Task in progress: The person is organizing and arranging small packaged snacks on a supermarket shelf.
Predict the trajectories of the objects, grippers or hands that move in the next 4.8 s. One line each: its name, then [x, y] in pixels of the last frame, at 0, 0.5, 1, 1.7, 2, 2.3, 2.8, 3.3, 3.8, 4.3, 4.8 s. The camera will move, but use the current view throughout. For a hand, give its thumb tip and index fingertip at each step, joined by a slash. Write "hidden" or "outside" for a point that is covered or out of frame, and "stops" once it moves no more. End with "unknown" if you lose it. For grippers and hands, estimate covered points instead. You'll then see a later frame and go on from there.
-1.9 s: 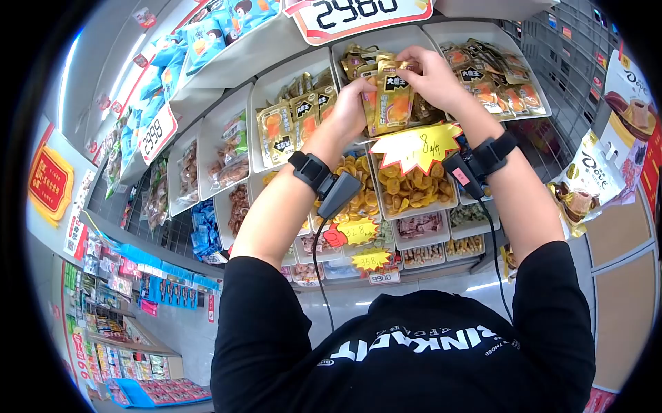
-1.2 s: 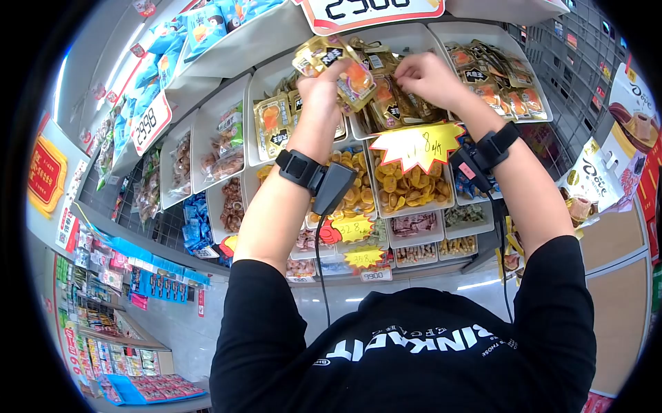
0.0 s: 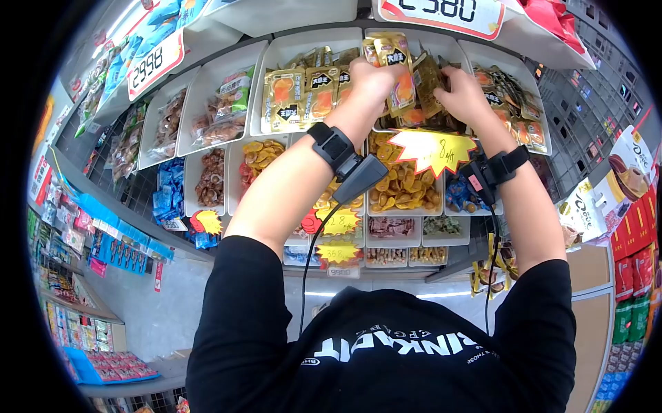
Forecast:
stack of gold snack packets: [393, 72] [405, 83] [401, 95] [401, 108] [401, 108] [401, 108] [401, 108] [401, 108] hidden hidden hidden
loose bunch of gold snack packets: hidden hidden [429, 84] [432, 68] [420, 63] [423, 96] [443, 104] [452, 81] [453, 78] [450, 89] [442, 79]
left hand: [408, 62]/[400, 54] [406, 78]/[384, 48] [394, 86]/[389, 51] [386, 72]/[379, 49] [363, 52]/[366, 49] [400, 60]/[390, 59] [394, 87]/[395, 66] [395, 86]/[393, 67] [406, 83]/[402, 79] [420, 65]/[412, 78] [406, 87]/[398, 92]
right hand: [438, 88]/[443, 73] [417, 101]/[420, 88] [431, 80]/[441, 76] [455, 74]/[468, 74] [459, 71]/[464, 64] [447, 110]/[440, 101] [460, 102]/[454, 94] [461, 83]/[466, 71] [459, 83]/[465, 69] [462, 85]/[463, 72] [461, 89]/[455, 75]

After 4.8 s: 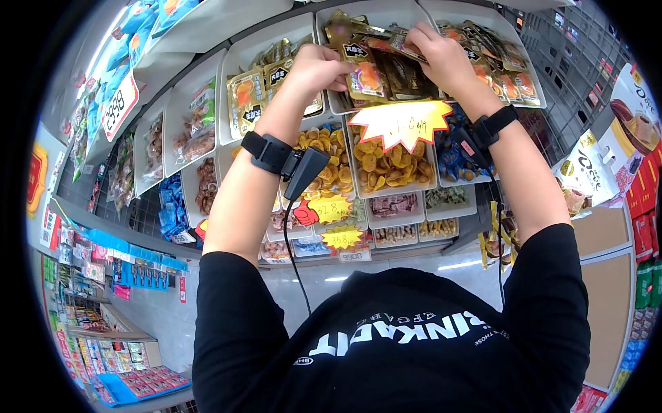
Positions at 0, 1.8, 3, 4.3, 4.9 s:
loose bunch of gold snack packets: [398, 43] hidden [406, 46] [388, 32] [384, 42]
gold snack packet: hidden hidden [363, 40] [333, 64] [364, 74]
left hand: [358, 61]/[352, 68] [342, 71]/[328, 41] [362, 45]/[344, 35] [326, 64]/[320, 63] [356, 71]/[346, 74]

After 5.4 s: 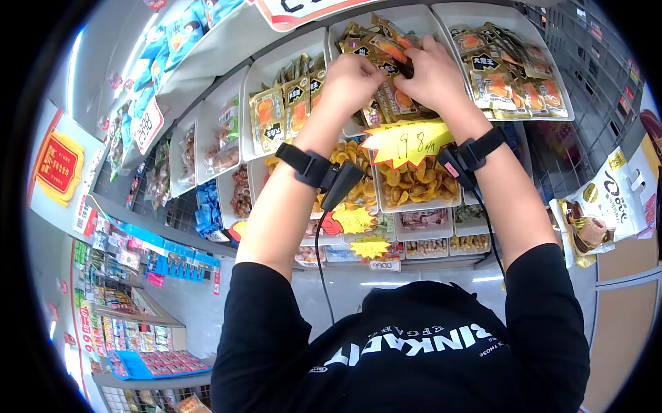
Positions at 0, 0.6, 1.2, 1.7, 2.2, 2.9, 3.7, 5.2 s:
loose bunch of gold snack packets: [391, 45] [396, 36] [395, 41] [397, 43] [401, 31] [399, 28] hidden hidden
gold snack packet: hidden [363, 36] [357, 85] [367, 90] [396, 93] [397, 86] hidden hidden
left hand: [383, 77]/[373, 77] [344, 20]/[344, 24] [356, 65]/[355, 58] [372, 73]/[368, 62] [400, 75]/[397, 49] [375, 68]/[373, 50] [395, 48]/[389, 45] [365, 70]/[345, 55]
right hand: [403, 74]/[411, 48] [404, 60]/[414, 45] [401, 63]/[406, 44] [400, 89]/[406, 54] [406, 73]/[413, 49] [408, 70]/[410, 41] [428, 41]/[425, 26] [437, 56]/[435, 41]

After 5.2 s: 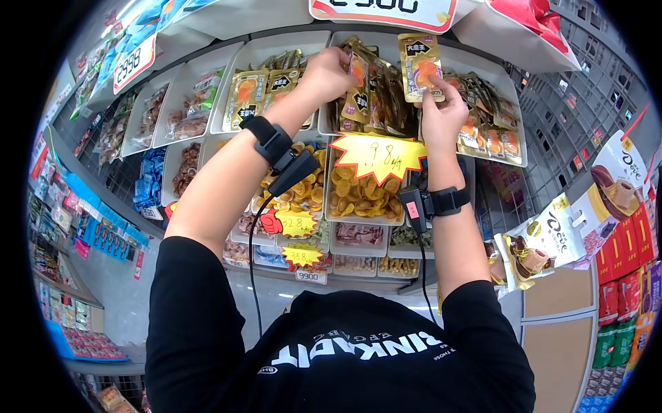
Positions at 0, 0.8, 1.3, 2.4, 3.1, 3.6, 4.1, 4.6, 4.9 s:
gold snack packet: [421, 68] [421, 69] [369, 77] hidden hidden hidden hidden hidden hidden
handful of gold snack packets: hidden hidden hidden [403, 100] [397, 93] [381, 70] [376, 64] [357, 65] [362, 76]
left hand: [359, 80]/[345, 62] [395, 57]/[382, 63] [373, 64]/[360, 60] [397, 85]/[380, 90] [399, 74]/[387, 78] [373, 45]/[372, 44] [373, 65]/[381, 58] [360, 67]/[360, 57] [361, 72]/[360, 64]
right hand: [427, 88]/[429, 75] [427, 89]/[432, 77] [424, 93]/[431, 77] [445, 98]/[447, 82] [442, 99]/[447, 84] [394, 77]/[412, 66] [387, 66]/[400, 60] [375, 76]/[392, 56] [415, 93]/[413, 73]

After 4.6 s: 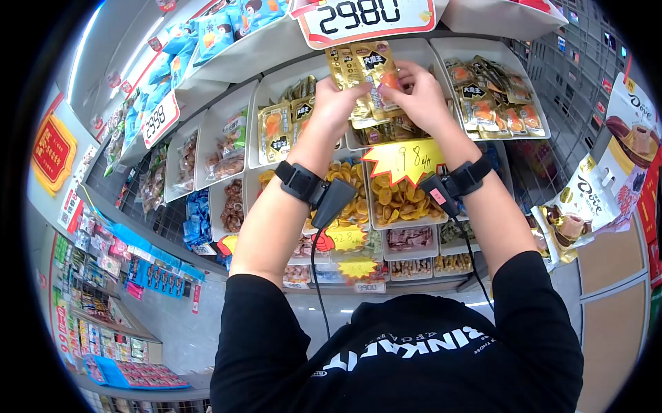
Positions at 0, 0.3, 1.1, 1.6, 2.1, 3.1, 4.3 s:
handful of gold snack packets: [365, 81] [374, 89] [397, 107] [399, 109] [405, 114] hidden hidden
small stack of gold snack packets: hidden hidden hidden hidden hidden [362, 97] [389, 82]
left hand: [368, 82]/[366, 72] [371, 85]/[368, 77] [393, 90]/[379, 82] [395, 87]/[379, 79] [406, 90]/[388, 81] [373, 90]/[367, 86] [383, 79]/[385, 73]
right hand: [384, 86]/[394, 64] [425, 92]/[417, 75] [420, 113]/[422, 97] [419, 111]/[411, 105] [415, 109]/[419, 103] [404, 123]/[401, 98] [397, 82]/[384, 83]

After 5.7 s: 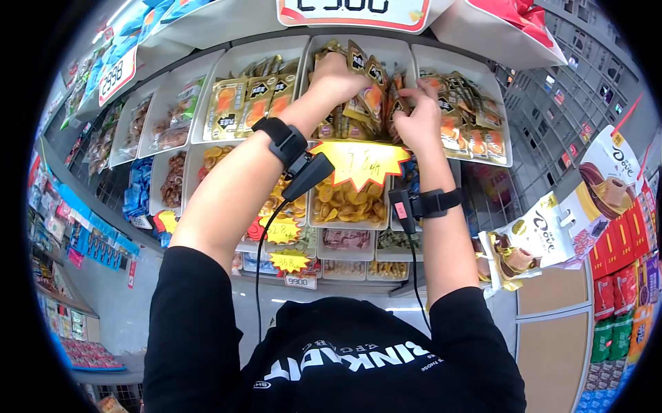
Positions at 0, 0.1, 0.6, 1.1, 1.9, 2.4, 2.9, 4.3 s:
small stack of gold snack packets: [367, 87] [370, 89] [376, 107] hidden hidden hidden hidden hidden
gold snack packet: hidden hidden hidden [365, 86] [381, 115] hidden hidden hidden
gold snack packet: hidden hidden hidden hidden hidden [394, 101] [404, 79] [379, 85]
left hand: [371, 78]/[348, 72] [372, 84]/[351, 80] [388, 106]/[370, 87] [381, 69]/[359, 72] [389, 94]/[382, 86] [385, 84]/[371, 76] [397, 71]/[382, 89] [384, 90]/[374, 70]
right hand: [404, 108]/[403, 91] [405, 109]/[405, 90] [402, 108]/[403, 91] [401, 108]/[405, 90] [395, 105]/[406, 95] [404, 101]/[409, 103] [428, 86]/[425, 89] [428, 117]/[430, 108]

